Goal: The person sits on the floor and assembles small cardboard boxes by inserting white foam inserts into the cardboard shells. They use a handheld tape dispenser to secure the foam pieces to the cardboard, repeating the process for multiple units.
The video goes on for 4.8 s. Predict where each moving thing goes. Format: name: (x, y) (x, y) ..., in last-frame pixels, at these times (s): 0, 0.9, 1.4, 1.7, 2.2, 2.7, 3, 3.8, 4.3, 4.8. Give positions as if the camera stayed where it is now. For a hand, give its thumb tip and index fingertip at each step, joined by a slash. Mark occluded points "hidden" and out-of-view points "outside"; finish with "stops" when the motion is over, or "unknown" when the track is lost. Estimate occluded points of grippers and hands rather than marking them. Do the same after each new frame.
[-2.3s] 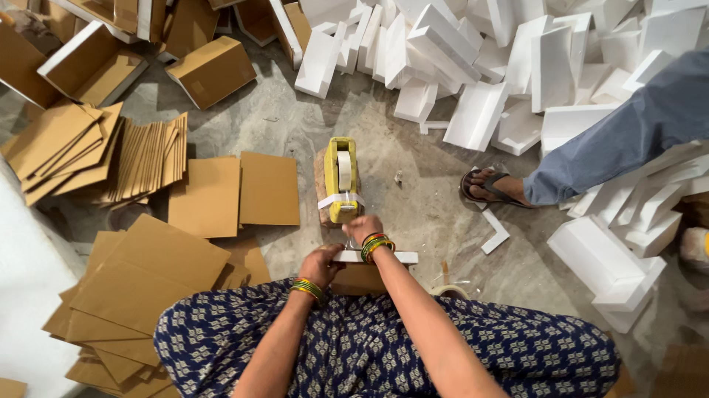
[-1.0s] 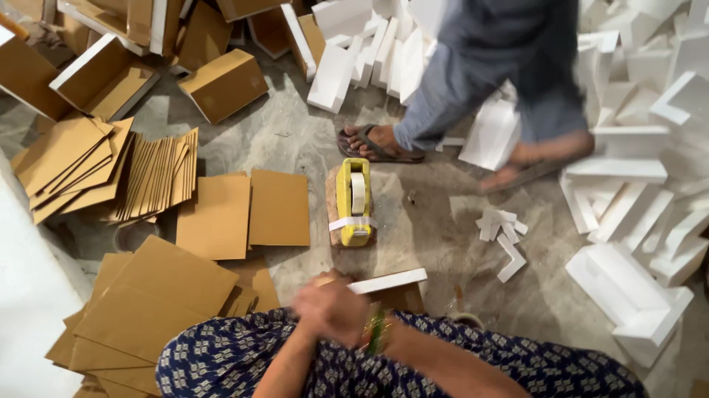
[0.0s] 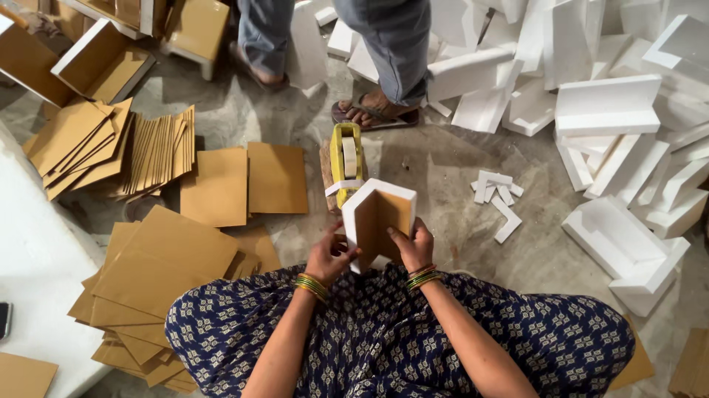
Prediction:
taped cardboard and foam corner unit: (379, 224) (396, 221) (299, 126) (223, 52) stops
white L-shaped foam insert: (471, 74) (471, 74) (471, 74) (471, 74) (465, 133) (427, 193) (358, 222) (349, 254) (347, 261) (348, 273)
small brown cardboard sheet: (277, 178) (277, 178) (277, 178) (277, 178) (275, 186) (258, 185) (242, 228) (440, 185) (460, 194) (384, 239)
left hand: (357, 249)/(342, 221) (327, 225)/(329, 220) (293, 223)/(289, 217) (275, 221)/(274, 211) (279, 219)/(280, 230) (266, 211)/(276, 210) (294, 222)/(303, 229) (344, 280)/(348, 268) (351, 236)/(353, 238) (319, 255)/(320, 244)
right hand: (390, 226)/(401, 223) (411, 235)/(422, 214) outside (434, 108)/(426, 94) (426, 150)/(423, 141) (421, 193)/(447, 165) (342, 230)/(367, 194) (467, 221)/(465, 207) (481, 227)/(478, 216) (420, 237)/(418, 221)

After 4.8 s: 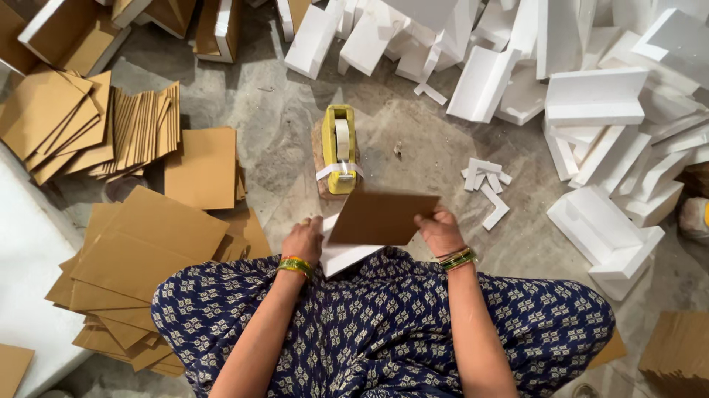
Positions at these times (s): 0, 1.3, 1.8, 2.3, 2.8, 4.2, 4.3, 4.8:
white L-shaped foam insert: (346, 252) (350, 202) (347, 206) (346, 215) (349, 215) (333, 234) (327, 235) (315, 238)
small brown cardboard sheet: (382, 219) (352, 224) (349, 228) (339, 239) (340, 238) (338, 259) (330, 260) (319, 266)
large creased brown cardboard sheet: (150, 245) (150, 245) (150, 245) (150, 245) (168, 231) (306, 200) (308, 196) (302, 201)
left hand: (317, 235)/(318, 223) (322, 224)/(317, 205) (320, 225)/(315, 214) (316, 235)/(312, 218) (169, 251)/(113, 213) (286, 238)/(277, 198) (286, 244)/(279, 203) (296, 265)/(276, 206)
right hand: (417, 217)/(415, 202) (375, 202)/(380, 183) (383, 211)/(376, 197) (355, 214)/(346, 204) (368, 217)/(356, 206) (360, 236)/(360, 218) (353, 238)/(354, 220) (340, 235)/(341, 224)

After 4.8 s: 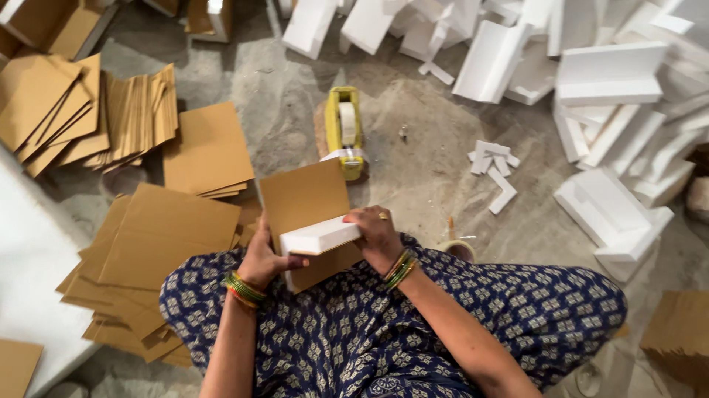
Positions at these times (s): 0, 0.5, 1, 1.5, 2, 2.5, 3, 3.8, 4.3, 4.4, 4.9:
white L-shaped foam insert: (319, 237) (320, 246) (345, 206) (340, 198) (351, 200) (345, 198) (333, 206) (326, 210) (310, 212) (312, 212) (316, 210)
small brown cardboard sheet: (325, 266) (322, 278) (349, 233) (346, 223) (347, 223) (346, 223) (336, 229) (329, 235) (310, 235) (312, 235) (320, 234)
large creased brown cardboard sheet: (306, 199) (318, 235) (344, 198) (341, 189) (351, 191) (345, 188) (335, 196) (329, 200) hidden hidden hidden
left hand: (301, 265)/(278, 205) (291, 266)/(300, 233) (328, 219)/(318, 199) (333, 200)/(313, 188) (321, 193)/(309, 192) (316, 198)/(315, 199) (295, 195)/(301, 204) (315, 206)/(299, 190) (341, 218)/(333, 190) (342, 217)/(335, 191) (343, 219)/(339, 198)
right hand: (344, 233)/(345, 222) (341, 239)/(351, 209) (361, 217)/(379, 195) (354, 210)/(372, 190) (357, 210)/(380, 188) (363, 210)/(380, 187) (353, 209)/(363, 196) (334, 222)/(344, 204) (353, 223)/(354, 193) (348, 223)/(353, 194) (341, 155)/(343, 158)

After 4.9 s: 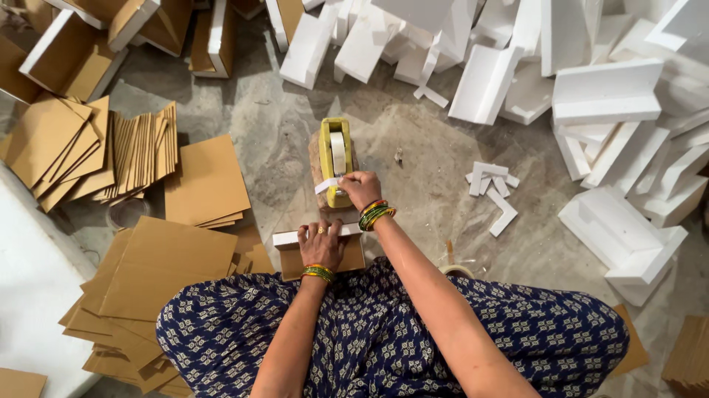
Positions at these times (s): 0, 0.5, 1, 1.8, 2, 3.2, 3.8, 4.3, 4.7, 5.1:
white L-shaped foam insert: (317, 233) (319, 233) (318, 237) (319, 235) (320, 235) (358, 231) (370, 234) (370, 230) (371, 232) (375, 241)
small brown cardboard sheet: (321, 258) (321, 258) (319, 263) (320, 259) (322, 260) (360, 255) (371, 256) (371, 251) (362, 255) (367, 262)
left hand: (344, 241)/(339, 221) (344, 240)/(339, 220) (351, 246)/(337, 224) (352, 241)/(334, 224) (351, 240)/(334, 224) (332, 241)/(332, 226) (329, 245)/(334, 229) (337, 243)/(334, 226) (340, 242)/(335, 227) (344, 247)/(340, 233)
right hand: (340, 178)/(342, 180) (353, 257)/(354, 248) (356, 254)/(370, 238) (353, 223)/(357, 226) (360, 225)/(357, 226) (344, 179)/(347, 177) (341, 259)/(343, 255) (351, 261)/(353, 255) (344, 211)/(349, 207) (348, 222)/(352, 221)

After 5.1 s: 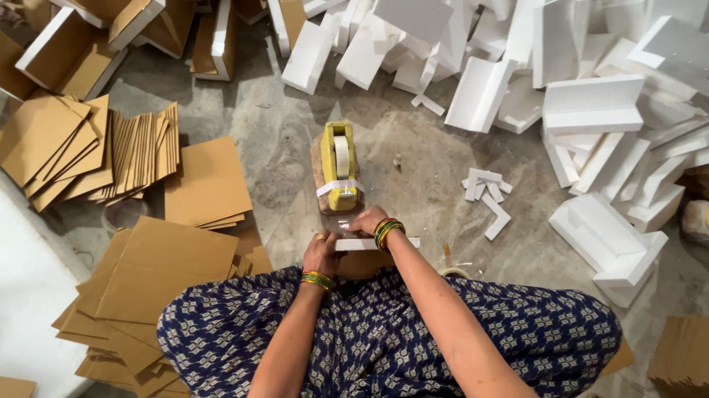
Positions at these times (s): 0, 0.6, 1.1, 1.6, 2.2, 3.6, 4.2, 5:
white L-shaped foam insert: (374, 244) (384, 277) (382, 246) (358, 224) (328, 237) (329, 234) (333, 239) (373, 235)
small brown cardboard sheet: (366, 264) hidden hidden (364, 247) (333, 262) (331, 258) (333, 263) (374, 258)
large creased brown cardboard sheet: hidden (384, 258) (388, 227) hidden hidden hidden hidden hidden
left hand: (344, 249)/(340, 235) (358, 258)/(370, 248) (353, 248)/(347, 227) (350, 239)/(348, 218) (347, 241)/(343, 225) (350, 246)/(341, 224) (359, 248)/(344, 228) (348, 245)/(347, 227)
right hand: (347, 225)/(350, 224) (362, 232)/(365, 229) (357, 261)/(351, 235) (387, 228)/(388, 211) (348, 193)/(353, 188) (350, 211)/(357, 213) (365, 243)/(360, 236) (363, 179)/(364, 179)

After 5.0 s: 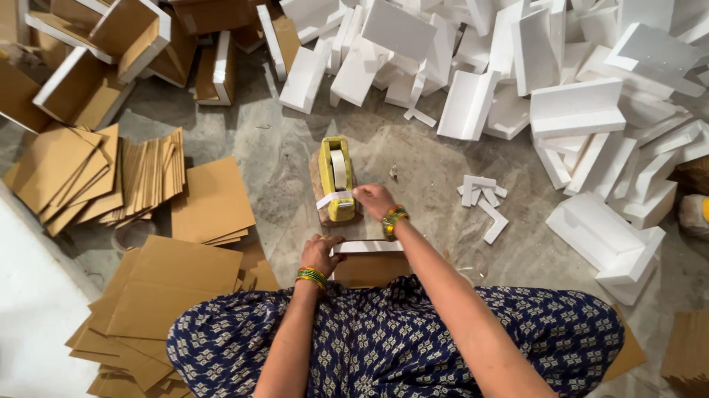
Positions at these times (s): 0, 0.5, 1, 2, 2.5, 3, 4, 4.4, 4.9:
white L-shaped foam insert: (369, 247) (374, 245) (375, 244) (378, 247) (388, 282) (368, 250) hidden hidden hidden
small brown cardboard sheet: (371, 270) (380, 262) (386, 262) (368, 269) (370, 270) (372, 272) hidden hidden hidden
large creased brown cardboard sheet: hidden hidden (375, 237) (384, 255) (389, 264) (364, 236) hidden hidden hidden
white L-shaped foam insert: (358, 72) (358, 72) (358, 72) (358, 72) (358, 72) (358, 72) (358, 72) (358, 72) (420, 147)
left hand: (344, 258)/(343, 240) (340, 254)/(340, 238) (341, 259)/(342, 242) (348, 257)/(341, 242) (356, 265)/(375, 256) (342, 258)/(340, 237) (262, 225)/(239, 222) (248, 217)/(239, 209) (251, 204)/(248, 199)
right hand: (357, 193)/(358, 193) (348, 277)/(346, 269) (347, 264)/(344, 264) (343, 235)/(347, 236) (367, 249)/(362, 242) (390, 258)/(386, 232) (381, 201)/(379, 197) (374, 105)/(373, 112) (430, 152)/(429, 142)

